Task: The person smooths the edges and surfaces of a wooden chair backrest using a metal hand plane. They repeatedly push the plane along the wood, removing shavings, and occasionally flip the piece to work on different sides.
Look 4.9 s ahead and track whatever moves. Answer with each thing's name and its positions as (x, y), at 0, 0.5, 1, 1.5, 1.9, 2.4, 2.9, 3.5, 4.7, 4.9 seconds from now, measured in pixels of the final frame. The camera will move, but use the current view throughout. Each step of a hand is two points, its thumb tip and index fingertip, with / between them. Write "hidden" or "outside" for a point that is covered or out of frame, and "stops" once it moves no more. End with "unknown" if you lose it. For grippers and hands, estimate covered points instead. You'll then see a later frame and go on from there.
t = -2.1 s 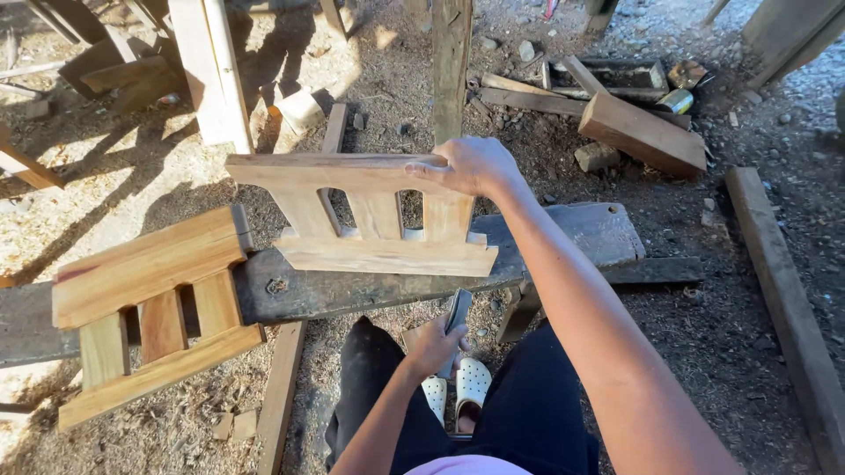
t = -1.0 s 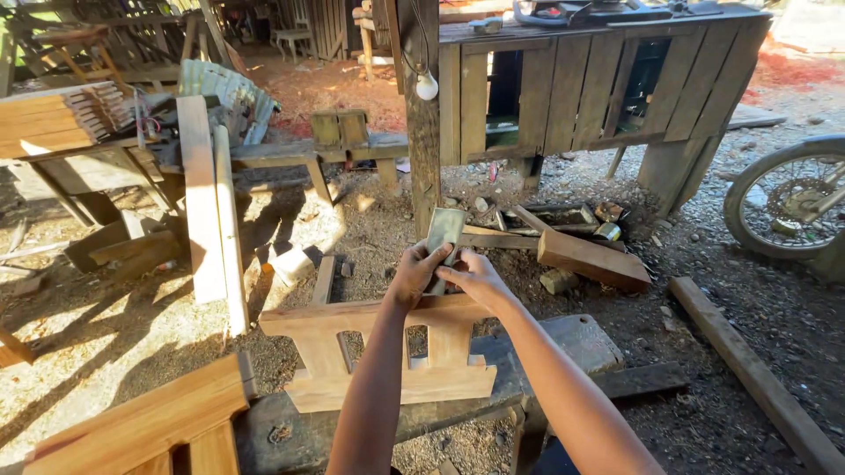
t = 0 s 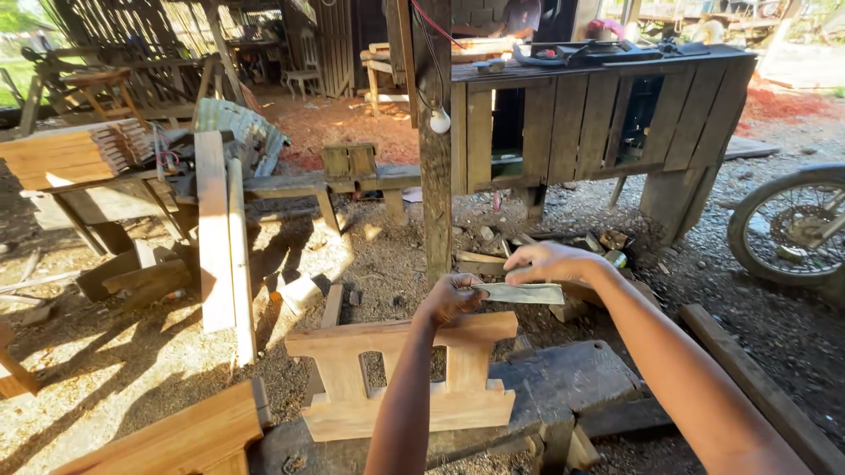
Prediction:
pale wooden slatted chair backrest: (404, 375) (404, 375) (396, 365) (381, 371) (381, 400) (384, 391) (384, 386) (386, 386) (386, 380) (382, 381)
flat grey-green smoothing tool: (518, 293) (547, 279) (538, 412) (500, 395) (498, 391) (500, 398) (499, 400) (495, 376) (494, 384) (489, 393)
left hand: (485, 294)/(483, 293) (502, 300)/(473, 254) (517, 334)/(488, 296) (512, 340)/(485, 307) (510, 330)/(480, 322) (507, 336)/(480, 323) (503, 332)/(480, 323) (508, 332)/(479, 321) (505, 323)/(477, 310) (503, 320)/(473, 308)
right hand: (511, 273)/(508, 263) (531, 281)/(527, 267) (532, 394)/(532, 391) (495, 394)/(492, 409) (494, 369)/(488, 376) (493, 377)/(488, 392) (497, 382)/(492, 391) (489, 364)/(490, 376) (489, 388)/(487, 385) (482, 393)/(478, 391)

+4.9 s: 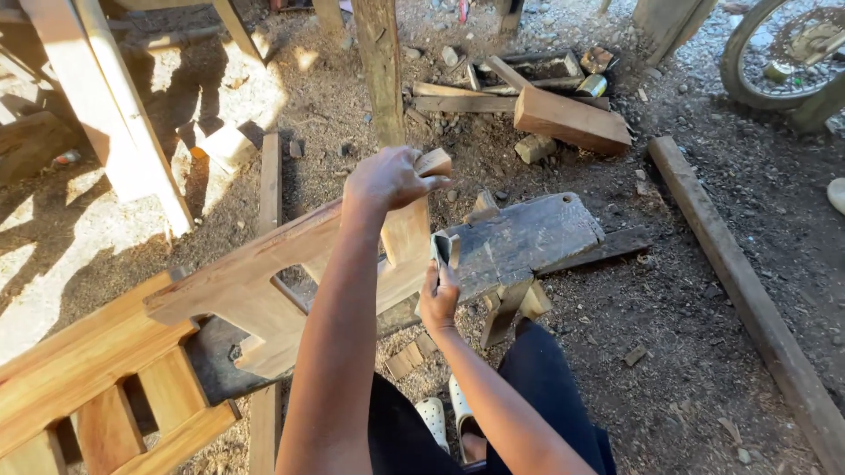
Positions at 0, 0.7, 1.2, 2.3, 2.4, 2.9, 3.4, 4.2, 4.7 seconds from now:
flat grey-green smoothing tool: (441, 261) (438, 256) (450, 246) (442, 248) (453, 239) (437, 250) (455, 240) (458, 243) (447, 250)
right hand: (433, 262)/(430, 260) (433, 259)/(432, 261) (444, 255)/(443, 243) (438, 255)/(436, 248) (447, 244)/(446, 247) (433, 256)/(435, 250) (446, 251)/(448, 236) (451, 247)/(450, 244) (446, 239)/(443, 243)

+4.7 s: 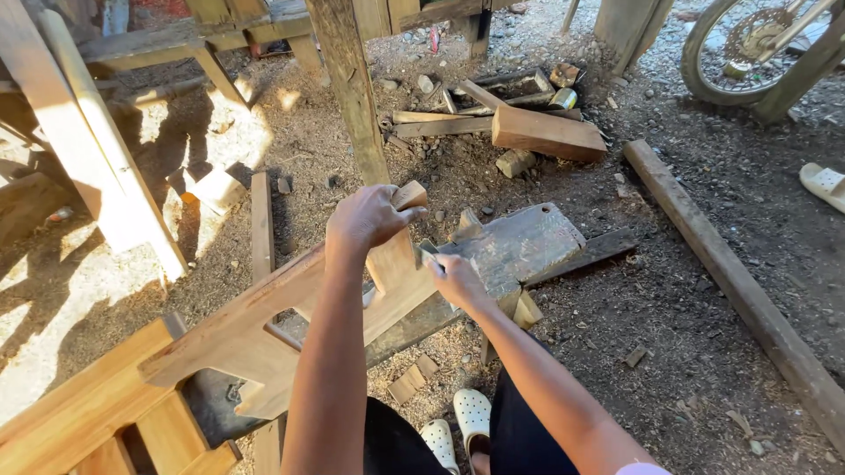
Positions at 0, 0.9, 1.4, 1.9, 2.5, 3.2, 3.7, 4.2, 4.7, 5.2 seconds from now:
pale wooden slatted chair backrest: (296, 306) (296, 309) (298, 307) (311, 311) (292, 324) (288, 316) (290, 306) (304, 312) (301, 302) (301, 299)
flat grey-green smoothing tool: (437, 270) (428, 251) (431, 252) (408, 259) (418, 271) (425, 249) (427, 284) (424, 278) (455, 331) (451, 337)
left hand: (428, 216)/(391, 212) (425, 215)/(393, 210) (423, 216)/(391, 211) (422, 232)/(393, 221) (426, 234)/(386, 230) (429, 231)/(392, 225) (430, 224)/(396, 215) (428, 226)/(391, 221) (408, 226)/(365, 207) (397, 207)/(367, 183)
right hand: (434, 260)/(433, 264) (422, 246)/(430, 252) (432, 252)/(434, 260) (410, 257)/(414, 273) (414, 264)/(419, 280) (415, 250)/(426, 251) (421, 271)/(424, 277) (419, 265)/(416, 277) (458, 314)/(447, 324) (451, 323)/(442, 327)

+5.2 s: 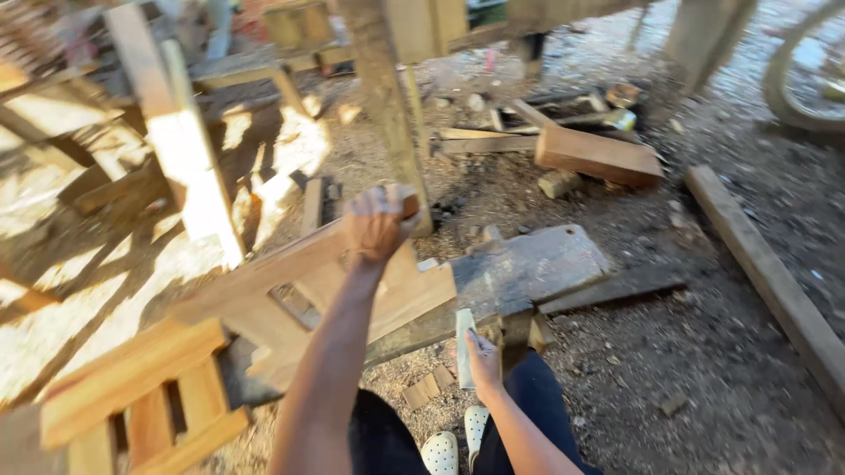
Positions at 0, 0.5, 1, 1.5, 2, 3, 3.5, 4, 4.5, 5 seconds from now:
pale wooden slatted chair backrest: (319, 290) (326, 285) (329, 286) (328, 295) (329, 291) (363, 257) (388, 239) (390, 264) (374, 278) (335, 295)
flat grey-green smoothing tool: (466, 347) (476, 347) (475, 350) (475, 351) (474, 355) (488, 232) (500, 175) (417, 213) (349, 244) (300, 247)
left hand: (416, 212)/(389, 189) (396, 217)/(392, 179) (360, 248)/(340, 206) (361, 254)/(339, 219) (355, 240)/(347, 225) (291, 300)/(262, 304) (317, 333)/(332, 299) (321, 356)/(363, 322) (288, 341)/(320, 329) (188, 305)/(182, 320)
right hand: (467, 333)/(459, 336) (477, 330)/(469, 335) (475, 334)/(467, 340) (475, 335)/(468, 340) (474, 337)/(466, 341) (505, 218)/(485, 209) (515, 164)/(497, 147) (421, 197)/(398, 205) (344, 234)/(348, 232) (296, 259)/(299, 246)

